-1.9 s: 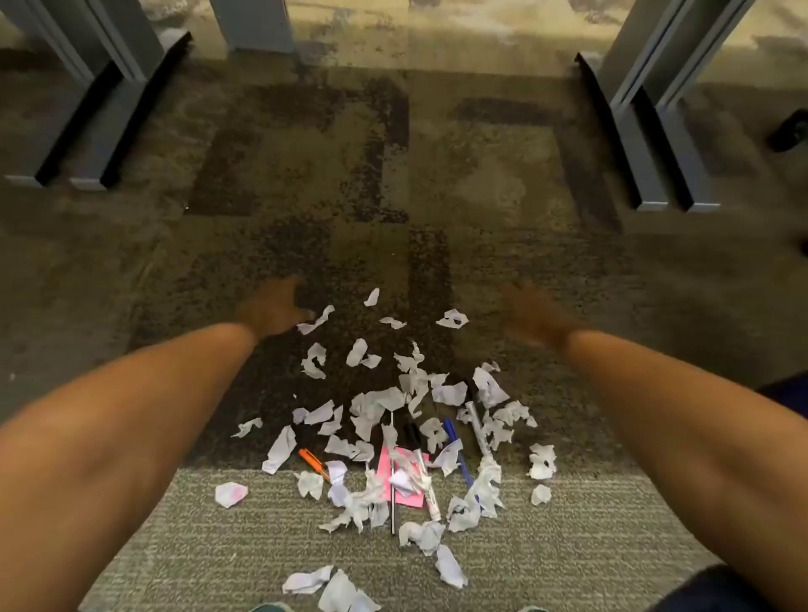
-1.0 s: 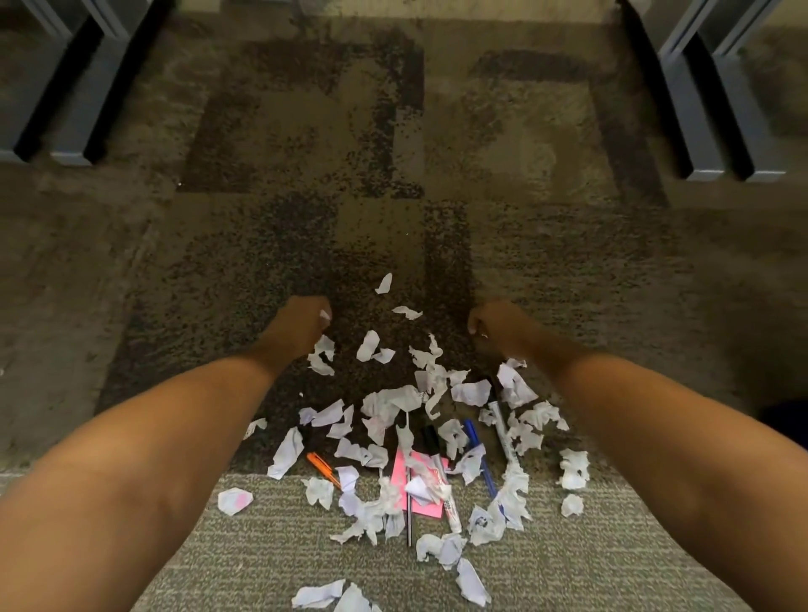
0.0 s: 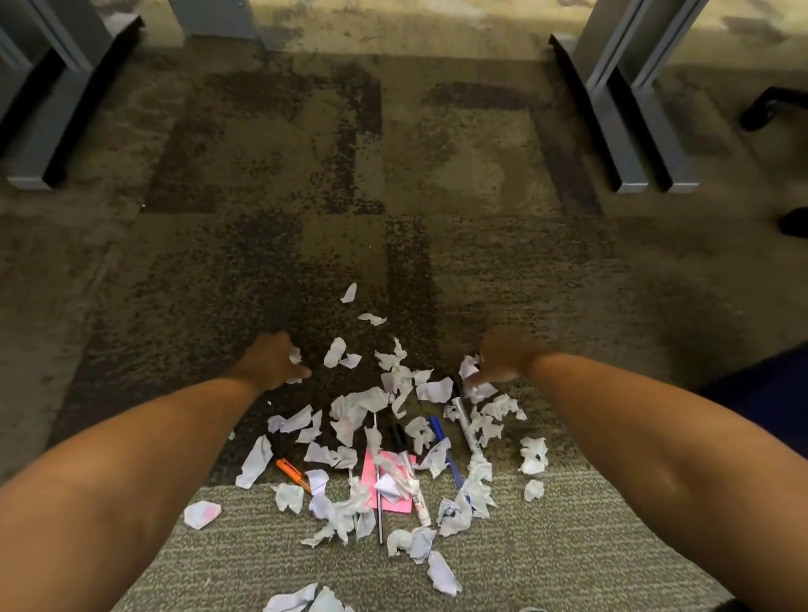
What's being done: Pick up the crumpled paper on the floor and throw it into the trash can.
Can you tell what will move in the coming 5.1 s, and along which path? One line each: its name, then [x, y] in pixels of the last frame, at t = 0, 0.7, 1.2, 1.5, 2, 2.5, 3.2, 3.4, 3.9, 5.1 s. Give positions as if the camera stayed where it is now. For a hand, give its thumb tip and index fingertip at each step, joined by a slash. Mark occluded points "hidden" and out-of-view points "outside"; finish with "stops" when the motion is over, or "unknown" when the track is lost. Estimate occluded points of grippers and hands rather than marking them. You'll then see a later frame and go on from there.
white paper scraps: [295, 357] [316, 351] [330, 347] [337, 345] [327, 330] [334, 342] [343, 360] [345, 363] hidden hidden
crumpled white paper scraps: [470, 367] [501, 342] [479, 352] [467, 357] [445, 366] [491, 344] [425, 362] [431, 356] [451, 338] [467, 370]
left hand: [311, 374]/[288, 354] [285, 331]/[292, 337] [323, 322]/[327, 331] [348, 350]/[330, 354] [329, 338]/[322, 344] [324, 331]/[328, 340] [358, 381]/[349, 364] [356, 379]/[347, 372] [309, 325]/[328, 332] [324, 380]/[322, 363]
right hand: [463, 383]/[489, 372] [507, 335]/[488, 337] [440, 350]/[455, 347] [427, 398]/[444, 370] [433, 369]/[442, 359] [467, 319]/[462, 329] [419, 379]/[425, 350] [422, 371]/[427, 356] [465, 328]/[444, 334] [465, 379]/[462, 376]

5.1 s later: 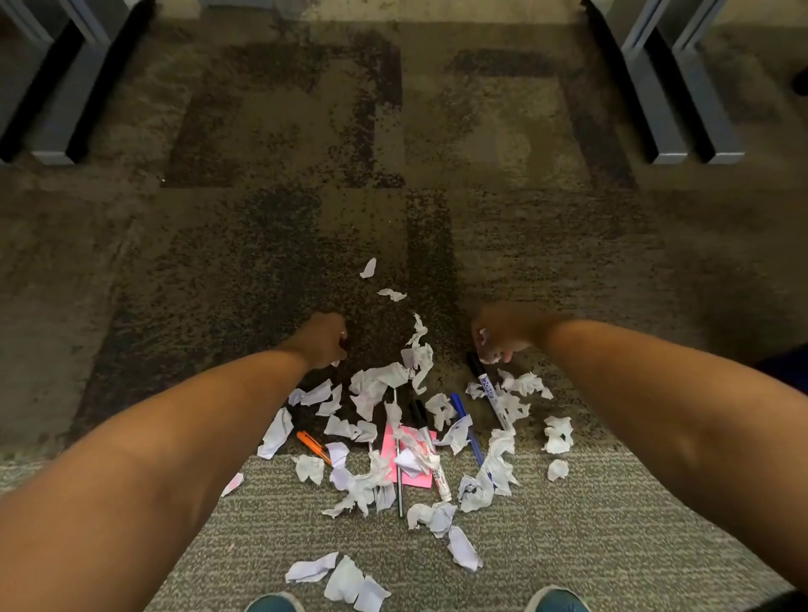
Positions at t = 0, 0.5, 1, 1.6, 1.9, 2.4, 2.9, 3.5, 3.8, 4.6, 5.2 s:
white paper scraps: hidden hidden [337, 349] [394, 337] [422, 332] [475, 315] [792, 215] outside hidden hidden hidden
crumpled white paper scraps: [490, 347] [516, 336] [551, 349] [516, 372] [526, 361] [547, 309] outside outside hidden hidden hidden
crumpled white paper wad: [558, 434] [558, 434] [558, 434] [558, 434] [558, 434] [558, 434] [558, 434] [558, 434] [558, 434] [558, 434] [558, 451]
left hand: [344, 355]/[341, 338] [346, 324]/[336, 327] [347, 355]/[328, 343] [399, 314]/[406, 320] [425, 333]/[419, 327] [462, 298]/[470, 296] [797, 200]/outside outside outside [219, 422]/[257, 426] [252, 493]/[245, 466]
right hand: [488, 356]/[484, 352] [509, 331]/[504, 331] [543, 373]/[542, 362] [527, 391]/[519, 380] [526, 376]/[522, 371] [560, 312]/[557, 301] outside outside outside [574, 410]/[569, 393] [570, 456]/[557, 443]

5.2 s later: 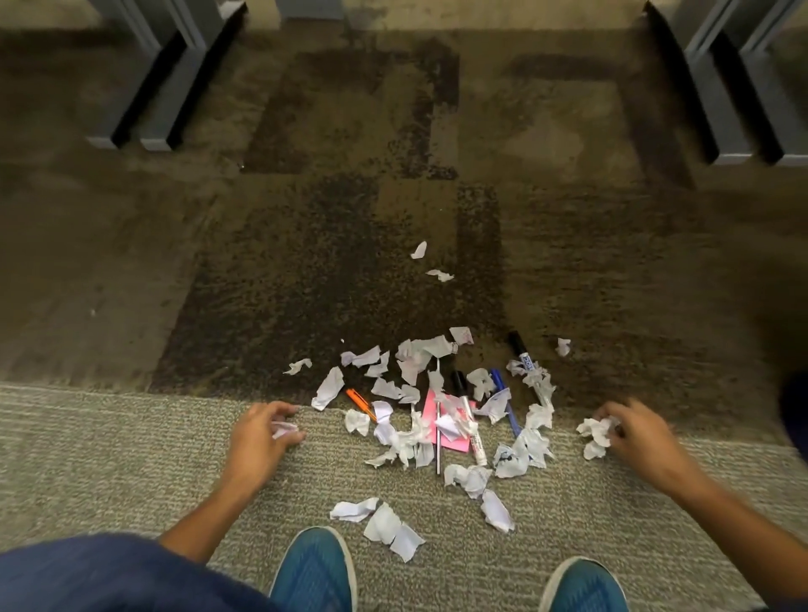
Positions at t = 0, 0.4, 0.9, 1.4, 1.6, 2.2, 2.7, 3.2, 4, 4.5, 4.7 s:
pink-stained white paper scraps: [284, 429] [290, 417] [294, 387] [325, 386] [315, 396] [305, 411] [344, 421] [328, 432] [369, 455] [376, 452] [364, 444]
crumpled white paper wad: [596, 432] [608, 417] [573, 419] [541, 431] [550, 426] [620, 429] [584, 449] [586, 450] [538, 468] [523, 461] [544, 454]
left hand: [305, 438]/[300, 413] [291, 406]/[303, 412] [302, 382]/[319, 371] [335, 390]/[324, 385] [321, 390]/[315, 396] [331, 407]/[333, 402] [367, 424]/[355, 406] [334, 436]/[344, 431] [404, 456]/[400, 440] [399, 456]/[392, 459] [383, 447]/[377, 452]
right hand: [608, 439]/[595, 425] [614, 431]/[587, 422] [547, 408]/[560, 424] [526, 431]/[532, 408] [546, 416]/[545, 427] [607, 431]/[585, 423] [555, 459]/[564, 425] [568, 442]/[553, 444] [512, 489]/[503, 446] [511, 472]/[511, 463] [528, 459]/[531, 466]

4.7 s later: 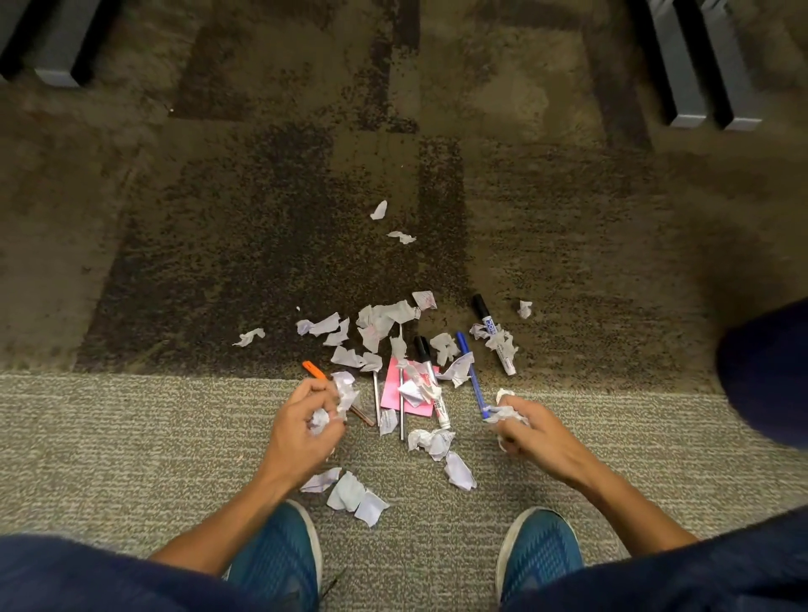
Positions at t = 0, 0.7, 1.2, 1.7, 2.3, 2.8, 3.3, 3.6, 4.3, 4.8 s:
pink-stained white paper scraps: [323, 416] [374, 286] outside outside hidden hidden hidden hidden hidden hidden
crumpled white paper wad: [506, 415] [712, 322] outside outside hidden hidden hidden hidden hidden hidden
folded white paper scraps: [321, 481] [321, 481] [321, 481] [321, 481] [321, 481] [321, 481] [321, 480] [306, 462] [321, 437] [332, 421]
torn white paper scraps: [460, 471] [460, 471] [460, 471] [460, 471] [460, 471] [460, 471] [453, 468] [475, 452] [497, 423] [512, 404]
left hand: [344, 417]/[338, 423] [386, 277]/[416, 274] outside outside [473, 217]/[486, 240] [339, 476]/[346, 455] [325, 489]/[349, 477] [297, 455]/[326, 465] [344, 455]/[346, 425] [341, 438]/[338, 428]
right hand: [491, 421]/[493, 428] [699, 318]/[704, 307] outside outside [642, 311]/[639, 296] [458, 454]/[457, 430] [453, 475]/[449, 456] [478, 458]/[484, 462] [493, 409]/[496, 380] [502, 412]/[498, 403]

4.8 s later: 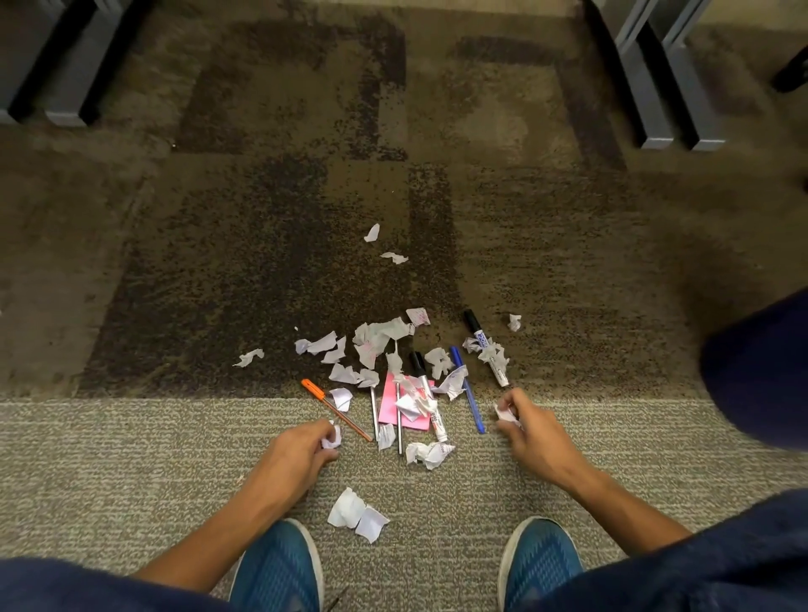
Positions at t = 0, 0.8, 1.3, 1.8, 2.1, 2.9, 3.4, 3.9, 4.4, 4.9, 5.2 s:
folded white paper scraps: [331, 437] [256, 359] [250, 357] [239, 360] [242, 360] [306, 336] [304, 340] [299, 346] [298, 326] [535, 213] outside
torn white paper scraps: [506, 414] [533, 350] [528, 349] [523, 348] [545, 359] [420, 320] [404, 326] [465, 341] [536, 314] outside outside
left hand: [341, 453]/[337, 444] [245, 351]/[266, 338] [274, 365]/[263, 352] [255, 358]/[258, 356] [254, 349]/[258, 341] [336, 348]/[325, 328] [315, 341]/[314, 350] [304, 336]/[304, 336] [305, 309]/[293, 319] [541, 202]/[565, 214] [789, 175]/outside
right hand: [497, 423]/[492, 413] [531, 327]/[511, 330] [484, 353]/[498, 344] [515, 340]/[514, 342] [538, 334]/[521, 331] [415, 328]/[407, 316] [410, 326]/[414, 333] [465, 320]/[449, 333] [521, 290]/[533, 295] outside outside

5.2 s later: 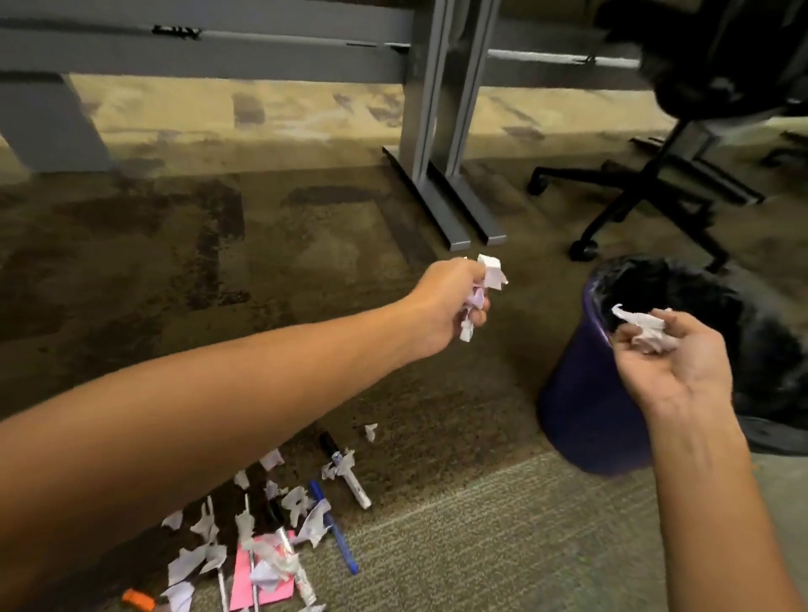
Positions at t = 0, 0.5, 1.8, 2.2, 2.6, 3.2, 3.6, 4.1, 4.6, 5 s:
folded white paper scraps: [480, 293] [654, 355] hidden hidden hidden hidden hidden hidden hidden hidden
torn white paper scraps: [648, 331] [736, 340] hidden hidden hidden hidden hidden hidden hidden hidden
small white paper scraps: [196, 560] [196, 560] [196, 560] [196, 560] [199, 564] [188, 556] [129, 566] [165, 579] [181, 591] [160, 577]
creased white paper scraps: [313, 522] [313, 522] [313, 522] [313, 522] [306, 528] [320, 496] [350, 517] [307, 596] outside [304, 584]
left hand: [475, 286]/[494, 283] [682, 243]/[649, 260] [161, 456]/[193, 471] [180, 575]/[178, 540] [199, 587]/[201, 555] [183, 556]/[167, 562] [143, 573]/[151, 576] [196, 579]/[184, 563] [209, 593]/[191, 592] [178, 571]/[176, 571]
right hand: [651, 312]/[668, 310] [763, 300]/[754, 293] [324, 452]/[320, 441] [321, 527]/[306, 502] [317, 542]/[287, 519] [312, 505]/[306, 498] [330, 492]/[341, 505] outside/[271, 608] outside [303, 580]/[302, 580]

